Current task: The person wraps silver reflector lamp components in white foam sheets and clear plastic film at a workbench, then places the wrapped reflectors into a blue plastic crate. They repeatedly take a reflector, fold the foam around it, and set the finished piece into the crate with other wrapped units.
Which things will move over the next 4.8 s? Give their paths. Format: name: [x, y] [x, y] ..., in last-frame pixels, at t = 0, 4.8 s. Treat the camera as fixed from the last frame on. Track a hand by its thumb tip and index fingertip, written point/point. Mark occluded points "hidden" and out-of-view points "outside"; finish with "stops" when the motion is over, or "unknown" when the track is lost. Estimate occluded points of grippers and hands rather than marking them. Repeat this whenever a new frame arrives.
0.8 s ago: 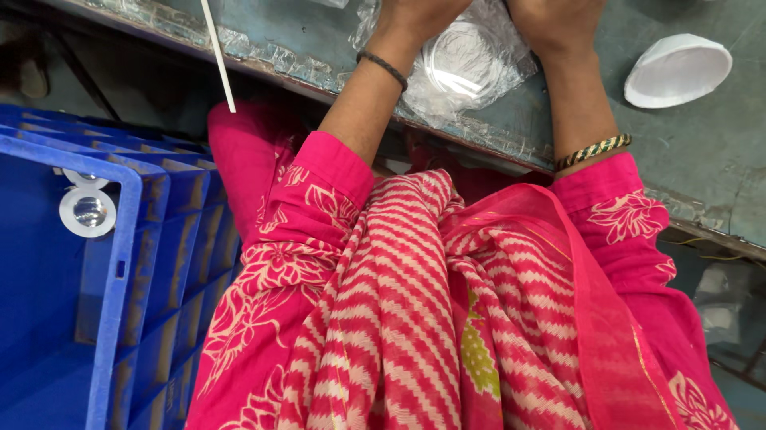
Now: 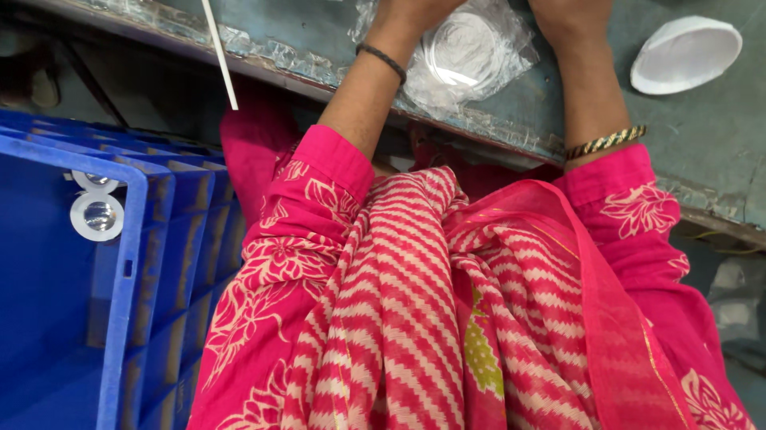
small faceted silver reflector: [685, 56] [760, 44]
thin white wrapping sheet: [685, 56] [760, 44]

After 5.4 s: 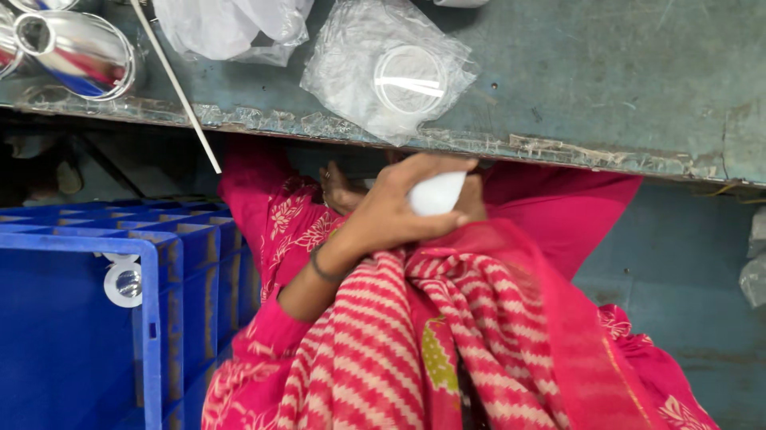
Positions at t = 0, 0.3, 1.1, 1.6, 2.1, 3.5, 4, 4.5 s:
small faceted silver reflector: [438, 193] [395, 221] [351, 158] [352, 158] [387, 154] [620, 4] stops
thin white wrapping sheet: [438, 193] [394, 221] [374, 155] [366, 152] [400, 138] [281, 20] outside hidden
clear plastic bag of white sheets: [233, 26] [233, 26] [233, 26] [233, 26] [233, 26] hidden outside outside
left hand: [460, 222]/[468, 164] [412, 243]/[414, 193] [302, 152]/[340, 114] [308, 139]/[356, 114] [340, 132]/[364, 105] [246, 38]/[237, 35] outside unknown
right hand: [441, 213]/[444, 193] [388, 242]/[398, 227] [410, 197]/[425, 132] [437, 158]/[440, 141] [415, 164]/[398, 115] outside outside outside

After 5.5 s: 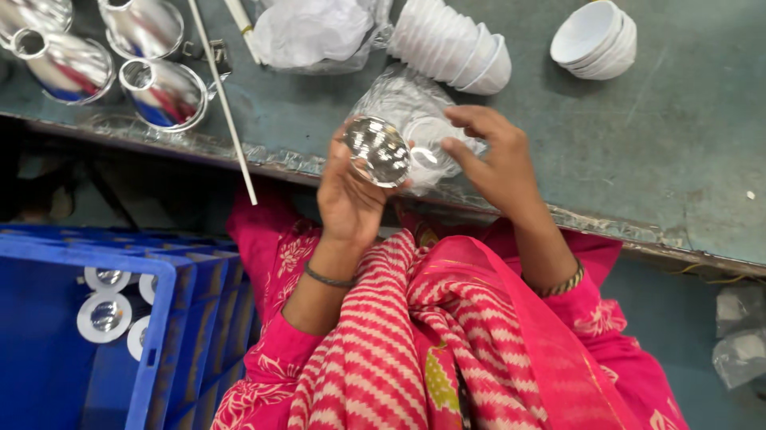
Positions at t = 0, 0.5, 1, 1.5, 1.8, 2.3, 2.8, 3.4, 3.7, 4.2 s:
small faceted silver reflector: [376, 152] [370, 154] [389, 136] [385, 143] [416, 160] [433, 182] [436, 180] [437, 180] [436, 181] [473, 140]
clear round lens: hidden [424, 136] [427, 140] [475, 127] [471, 167] [452, 180] [450, 183] [450, 186] [448, 187] [482, 147]
left hand: [339, 145]/[363, 116] [347, 162]/[346, 124] [379, 140]/[371, 107] [380, 141]/[373, 109] [418, 178]/[409, 122] [434, 207]/[434, 148] [435, 206]/[438, 149] [437, 206]/[439, 150] [435, 205]/[438, 150] [481, 177]/[474, 99]
right hand: [439, 152]/[446, 117] [426, 165]/[421, 108] [433, 175]/[421, 106] [469, 164]/[482, 80] [486, 188]/[484, 136] [454, 223]/[463, 139] [453, 231]/[458, 152] [450, 232]/[453, 153] [448, 232]/[449, 156] [467, 186]/[474, 128]

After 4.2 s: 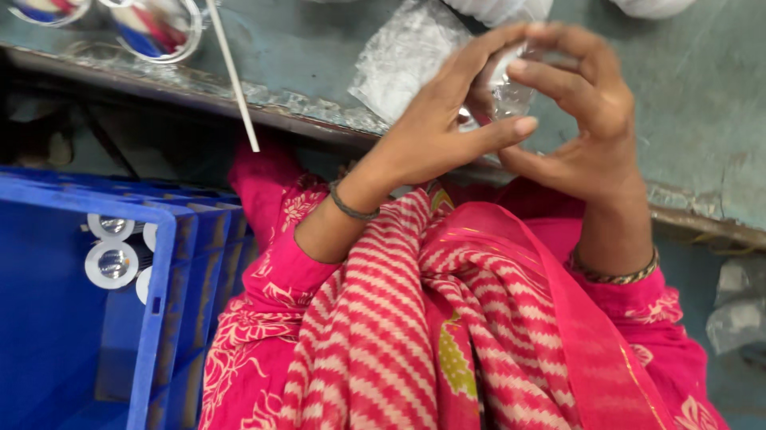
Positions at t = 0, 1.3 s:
small faceted silver reflector: [499, 90] [523, 139]
clear round lens: [519, 91] [525, 136]
left hand: [516, 126]/[516, 30] [532, 157]/[533, 142]
right hand: [495, 138]/[513, 67] [557, 152]/[545, 134]

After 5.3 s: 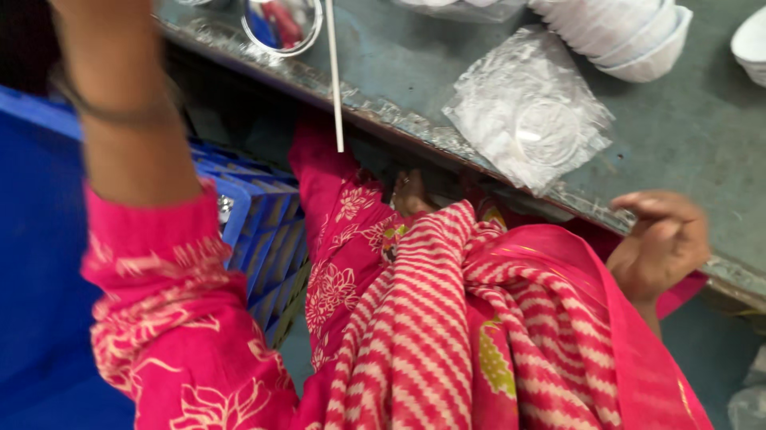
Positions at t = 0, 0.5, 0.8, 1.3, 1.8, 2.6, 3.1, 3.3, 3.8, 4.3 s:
small silver reflector: hidden hidden hidden [672, 99] [621, 174] [550, 162] [587, 186] [574, 186] [607, 199] [707, 177]
thin white wrapping sheet: hidden hidden hidden [672, 99] [621, 174] [561, 161] [590, 178] [570, 199] [591, 203] [503, 62]
right hand: [665, 223]/[644, 206] [687, 166]/[683, 179] [634, 99]/[672, 80] [645, 110]/[682, 102] [637, 238]/[623, 184] [599, 184]/[636, 193] [632, 220]/[646, 219] [605, 252]/[603, 255] [653, 238]/[649, 161] [736, 166]/[736, 136]

